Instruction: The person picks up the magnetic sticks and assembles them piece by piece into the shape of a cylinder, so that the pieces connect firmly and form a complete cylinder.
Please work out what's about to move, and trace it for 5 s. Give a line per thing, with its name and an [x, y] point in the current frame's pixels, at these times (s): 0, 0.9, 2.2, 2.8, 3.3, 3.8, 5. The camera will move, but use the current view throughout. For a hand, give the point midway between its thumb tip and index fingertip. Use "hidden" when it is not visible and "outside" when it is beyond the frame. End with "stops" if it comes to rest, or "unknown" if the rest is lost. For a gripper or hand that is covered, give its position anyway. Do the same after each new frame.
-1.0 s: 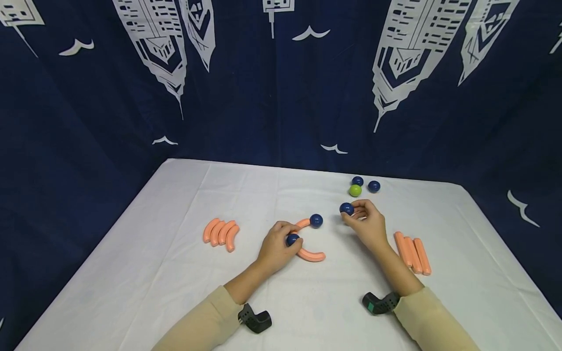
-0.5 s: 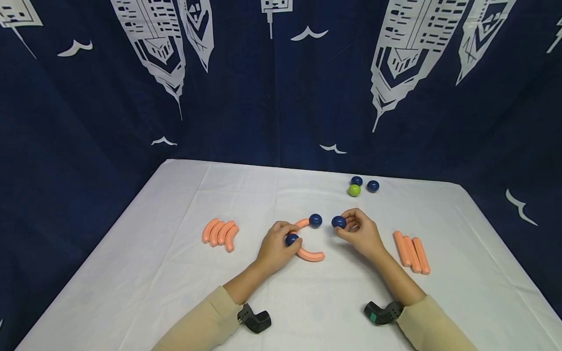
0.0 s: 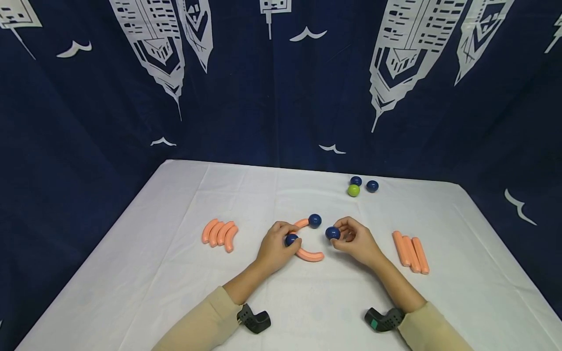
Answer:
blue magnetic ball: [333, 233] [329, 248] [329, 250] [326, 253] [326, 257] [315, 263] [303, 268]
blue magnetic ball: [291, 240] [291, 240] [291, 240] [290, 238] [293, 235] [298, 230] [306, 234]
blue magnetic ball: [314, 220] [314, 220] [314, 220] [315, 221] [322, 224] [334, 236] [339, 255]
curved peach magnetic stick: [300, 223] [300, 223] [300, 223] [301, 223] [307, 224] [317, 228] [326, 240]
curved peach magnetic stick: [309, 256] [309, 256] [309, 256] [306, 257] [306, 256] [298, 252] [294, 251]
right hand: [339, 235] [335, 249] [335, 251] [335, 247] [340, 226] [340, 225] [322, 234]

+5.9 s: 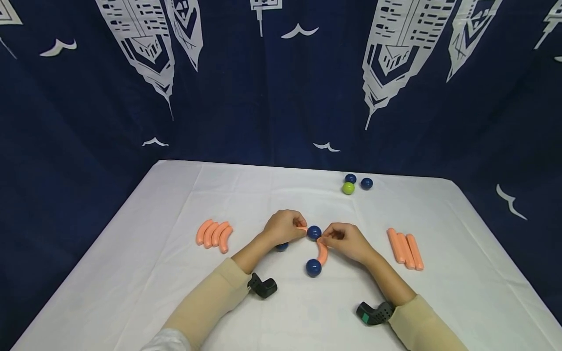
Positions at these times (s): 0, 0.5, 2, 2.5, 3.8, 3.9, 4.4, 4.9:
blue magnetic ball: [281, 245] hidden [291, 224] stops
blue magnetic ball: [313, 233] [316, 233] [319, 243] stops
blue magnetic ball: [313, 267] [310, 267] [286, 259] stops
curved peach magnetic stick: [322, 250] [322, 251] [305, 262] stops
curved peach magnetic stick: [224, 239] [224, 239] [224, 239] [224, 239] [225, 234] [227, 233] [230, 235] [239, 235]
left hand: [312, 231] [303, 227] [300, 222] [298, 221] [235, 230] [235, 230] [235, 236] [247, 233]

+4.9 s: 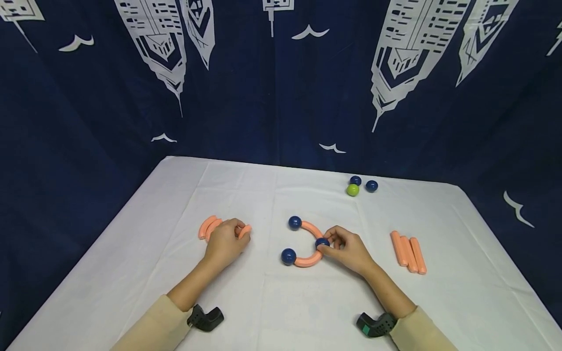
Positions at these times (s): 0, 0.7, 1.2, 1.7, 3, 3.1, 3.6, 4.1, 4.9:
blue magnetic ball: [295, 222] [295, 222] [295, 222] [295, 222] [293, 225] [293, 225] [292, 228] [292, 228] [285, 227]
blue magnetic ball: [322, 244] [323, 244] hidden hidden [322, 244] [323, 244] [324, 244] [327, 234] [320, 229]
blue magnetic ball: [288, 256] [288, 256] [288, 256] [288, 256] [289, 258] [289, 258] [294, 261] [308, 260] [304, 258]
curved peach magnetic stick: [307, 261] [307, 261] [307, 261] [307, 261] [309, 262] [309, 262] [313, 264] [325, 254] [321, 248]
curved peach magnetic stick: [243, 232] [271, 228] [278, 227] [281, 228] [282, 236] [282, 236] [283, 247] [292, 250] [288, 250]
left hand: [252, 231] [280, 226] [287, 226] [289, 229] [290, 235] [291, 235] [291, 236] [300, 228] [296, 227]

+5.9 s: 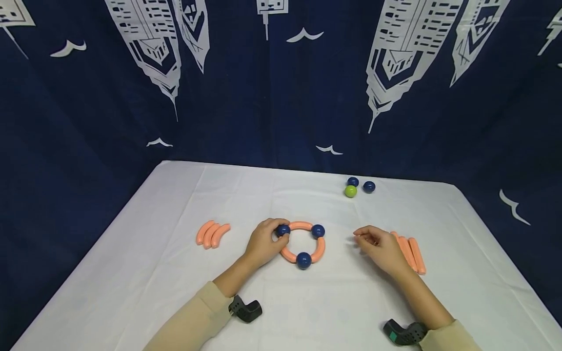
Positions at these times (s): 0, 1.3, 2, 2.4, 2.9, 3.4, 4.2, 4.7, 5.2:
straight peach magnetic stick: [417, 255] [417, 255] [420, 257] [426, 258] [420, 249] [407, 242] [345, 237] [320, 239] [310, 241]
right hand: [360, 236] [422, 242] [424, 247] [429, 246] [426, 236] [413, 227] [355, 226] [329, 230] [318, 234]

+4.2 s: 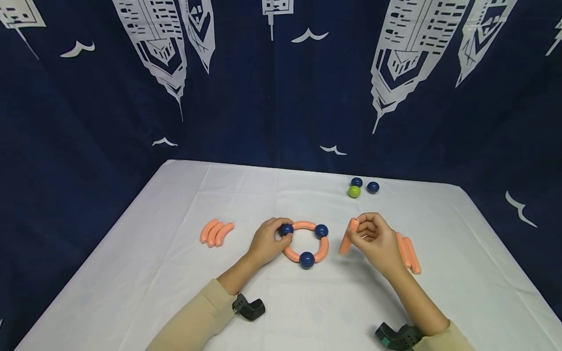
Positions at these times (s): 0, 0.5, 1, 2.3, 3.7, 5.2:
blue magnetic ball: [286, 229] [286, 229] hidden [286, 229] [292, 227] [308, 221]
blue magnetic ball: [321, 231] [321, 231] [321, 231] [321, 231] [327, 236] [316, 250]
blue magnetic ball: [306, 260] [306, 260] [306, 260] [306, 260] [297, 258] [283, 238]
curved peach magnetic stick: [323, 251] [323, 251] [323, 251] [323, 251] [320, 258] [297, 255]
curved peach magnetic stick: [304, 225] [304, 225] [304, 225] [304, 225] [310, 226] [319, 232]
curved peach magnetic stick: [290, 253] [290, 253] [290, 253] [290, 253] [286, 237] [294, 223]
straight peach magnetic stick: [349, 237] [324, 239] [313, 241] [313, 242] [307, 244] [285, 226]
right hand: [359, 226] [333, 230] [322, 234] [338, 229] [328, 235] [323, 249]

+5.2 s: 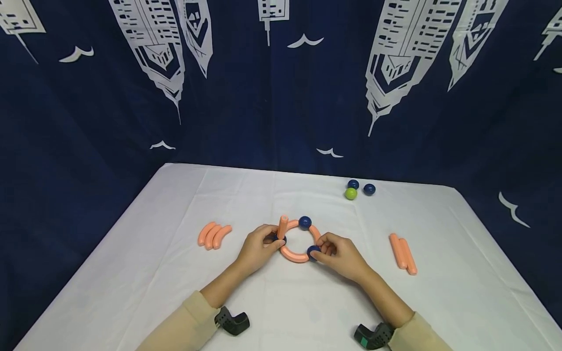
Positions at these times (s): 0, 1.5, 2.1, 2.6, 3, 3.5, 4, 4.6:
straight peach magnetic stick: [408, 256] hidden [407, 255] [411, 252] [411, 250] [411, 250] [406, 245] [383, 243]
right hand: [320, 251] [392, 238] [412, 246] [414, 247] [415, 248] [415, 249] [408, 242] [385, 242]

